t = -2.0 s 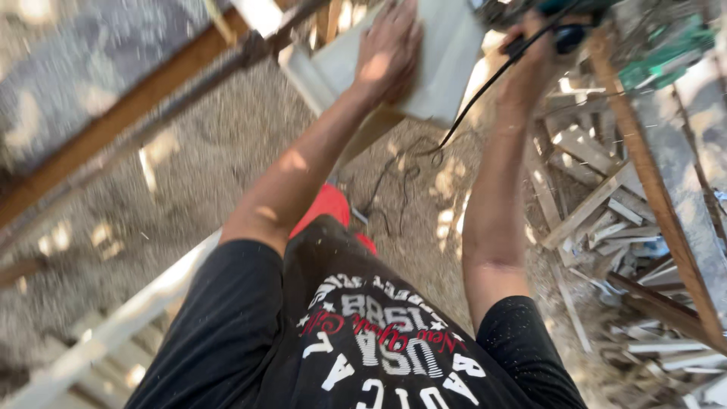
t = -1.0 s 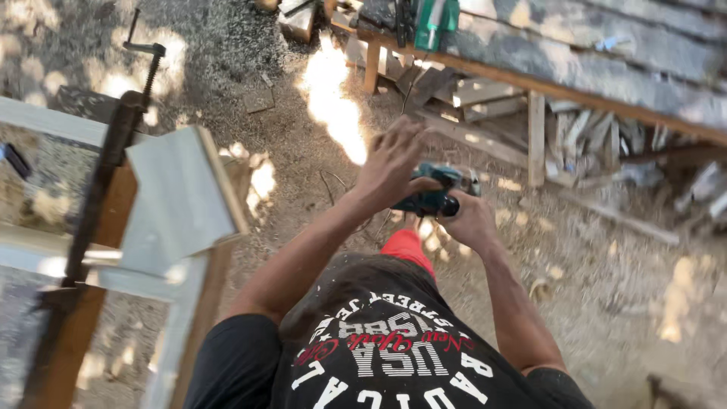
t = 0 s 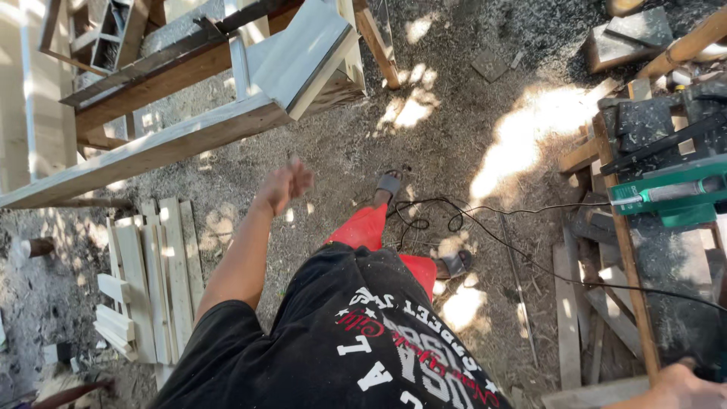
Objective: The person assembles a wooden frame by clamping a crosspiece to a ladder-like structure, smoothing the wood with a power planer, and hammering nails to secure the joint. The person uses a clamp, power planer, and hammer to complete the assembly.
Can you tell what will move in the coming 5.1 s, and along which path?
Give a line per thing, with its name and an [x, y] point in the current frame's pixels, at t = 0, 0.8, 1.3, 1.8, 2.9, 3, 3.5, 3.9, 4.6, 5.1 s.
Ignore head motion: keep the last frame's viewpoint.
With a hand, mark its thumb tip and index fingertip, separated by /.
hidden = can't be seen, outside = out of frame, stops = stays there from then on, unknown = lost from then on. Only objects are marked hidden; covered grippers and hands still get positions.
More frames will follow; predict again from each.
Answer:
teal corded power tool: [711, 366] outside stops
short pale wooden board: [304, 57] [295, 70] [308, 19] outside outside outside outside outside [269, 64] [277, 58]
long metal bar clamp: [182, 48] [182, 48] [182, 48] [182, 48] [182, 48] [182, 48] [182, 48] [182, 48] [182, 48] outside
left hand: [298, 161]/[306, 165] [284, 112]/[296, 121] [273, 54]/[293, 57] outside [281, 52]/[285, 68] [280, 52]/[283, 67] [284, 44]/[281, 57] [277, 35]/[278, 48] [266, 50]/[262, 87] outside
right hand: [677, 355]/[692, 359] [548, 208]/[544, 209] outside outside outside outside outside outside outside outside

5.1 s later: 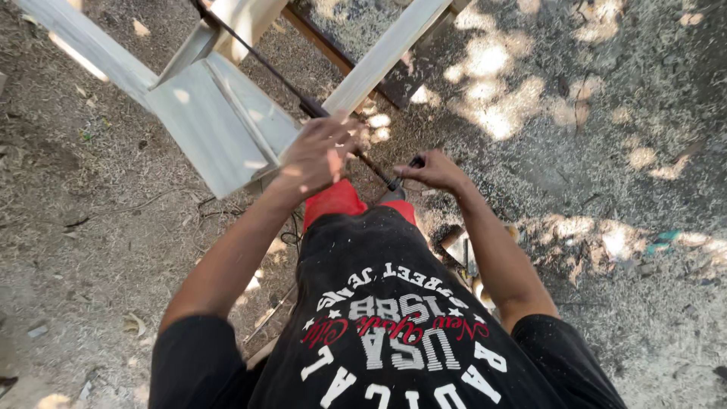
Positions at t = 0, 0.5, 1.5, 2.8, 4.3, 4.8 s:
short pale wooden board: [210, 127] [210, 127] [210, 127] [210, 127] outside outside
long metal bar clamp: [270, 70] [264, 68] [263, 61] outside outside outside
left hand: [339, 151]/[348, 128] [351, 151]/[351, 152] outside outside outside outside
right hand: [396, 173]/[420, 180] [366, 219]/[371, 228] [322, 141]/[337, 147] outside/[595, 7] outside outside

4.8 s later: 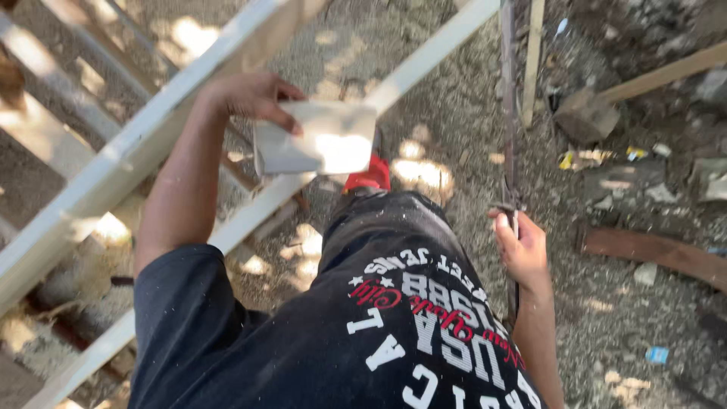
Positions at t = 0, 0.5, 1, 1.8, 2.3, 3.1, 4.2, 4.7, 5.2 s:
short pale wooden board: [316, 139] [331, 118] [383, 72] outside outside outside outside outside outside
long metal bar clamp: [510, 148] [552, 49] outside outside outside outside hidden hidden hidden
left hand: [297, 138]/[306, 105] [293, 112]/[286, 92] [361, 76]/[309, 62] outside outside outside outside outside outside
right hand: [500, 220]/[490, 218] [541, 116]/[527, 121] [643, 27]/[622, 39] outside outside outside unknown

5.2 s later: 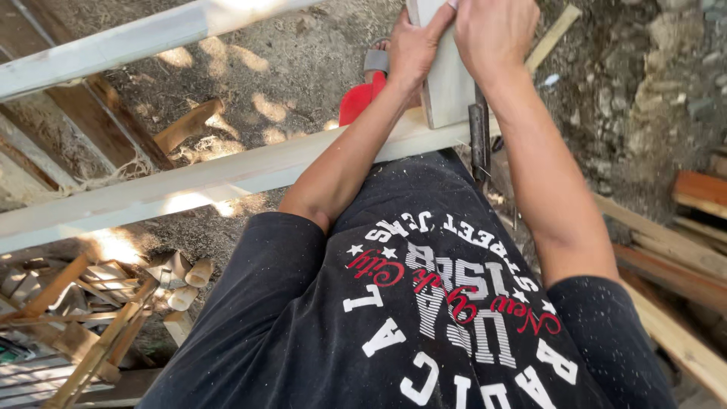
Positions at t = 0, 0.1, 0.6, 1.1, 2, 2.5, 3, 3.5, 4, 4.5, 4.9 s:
short pale wooden board: [448, 59] [448, 52] [462, 52] [463, 48] [467, 47] [469, 50] [456, 52] [463, 57] [450, 59] [447, 63] [449, 65]
long metal bar clamp: hidden [474, 43] [475, 46] [480, 59] outside outside outside outside [433, 68] [428, 71] [448, 79]
left hand: [451, 8]/[435, 6] [453, 5]/[436, 5] [464, 8]/[440, 1] [462, 11]/outside [466, 16]/[441, 7] [468, 18]/[446, 12] [454, 18]/[429, 10] [462, 21]/[435, 2] [445, 16]/[421, 10] [445, 16]/outside [455, 23]/outside

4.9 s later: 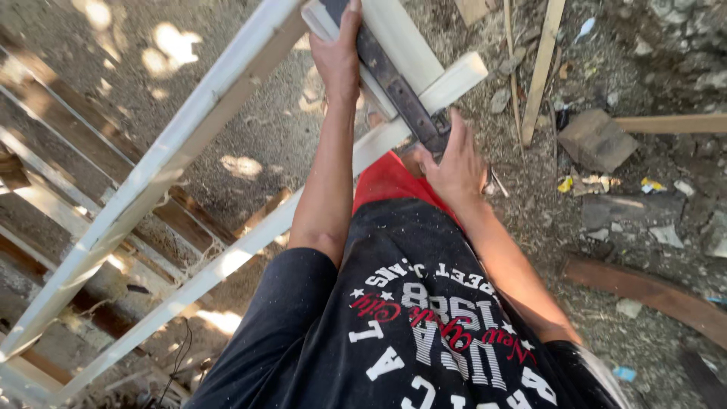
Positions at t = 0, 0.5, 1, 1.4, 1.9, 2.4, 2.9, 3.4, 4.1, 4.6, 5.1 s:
short pale wooden board: [381, 48] [380, 48] [373, 35] [388, 37] [380, 39] [382, 34] [381, 31] [385, 43] [392, 49] [394, 52] [390, 47]
long metal bar clamp: [375, 57] [373, 48] [363, 31] [388, 35] [380, 41] [374, 34] [375, 32] [379, 44] [393, 54] stops
left hand: [352, 9]/[334, 12] [325, 16]/[337, 13] [338, 8]/[342, 4] [358, 12]/[351, 15] [349, 5]/[344, 0] [336, 3]/[345, 6] outside [345, 6]/[342, 1] [341, 4]/[345, 1] [346, 5]/[343, 2] [340, 4]/[341, 1]
right hand: [432, 151]/[462, 112] [427, 145]/[441, 128] [432, 128]/[448, 122] [430, 129]/[447, 129] [436, 126]/[453, 122] [434, 125]/[450, 114] [435, 126]/[449, 112] [439, 147]/[471, 117] [494, 223]/[494, 212] [508, 205]/[508, 190] [523, 157]/[513, 139]

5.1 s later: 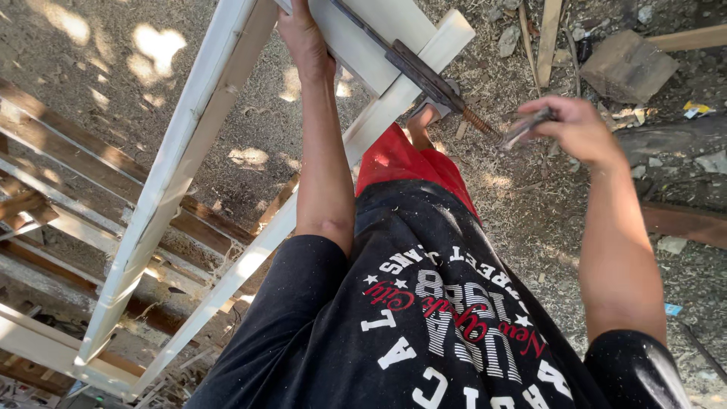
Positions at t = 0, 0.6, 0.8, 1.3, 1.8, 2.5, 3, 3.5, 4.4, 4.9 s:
short pale wooden board: [366, 30] [375, 27] [375, 27] [367, 29] [376, 25] [367, 11] [364, 4] outside [339, 5] [345, 2]
long metal bar clamp: [368, 31] [378, 32] [371, 33] [367, 35] [378, 28] [376, 8] outside outside stops
right hand: [529, 130]/[516, 111] [474, 141]/[497, 121] [466, 157]/[466, 169] [465, 179]/[503, 134] [492, 162]/[496, 131] [494, 124]/[505, 143] [489, 123]/[500, 143] [474, 112]/[492, 96] outside outside

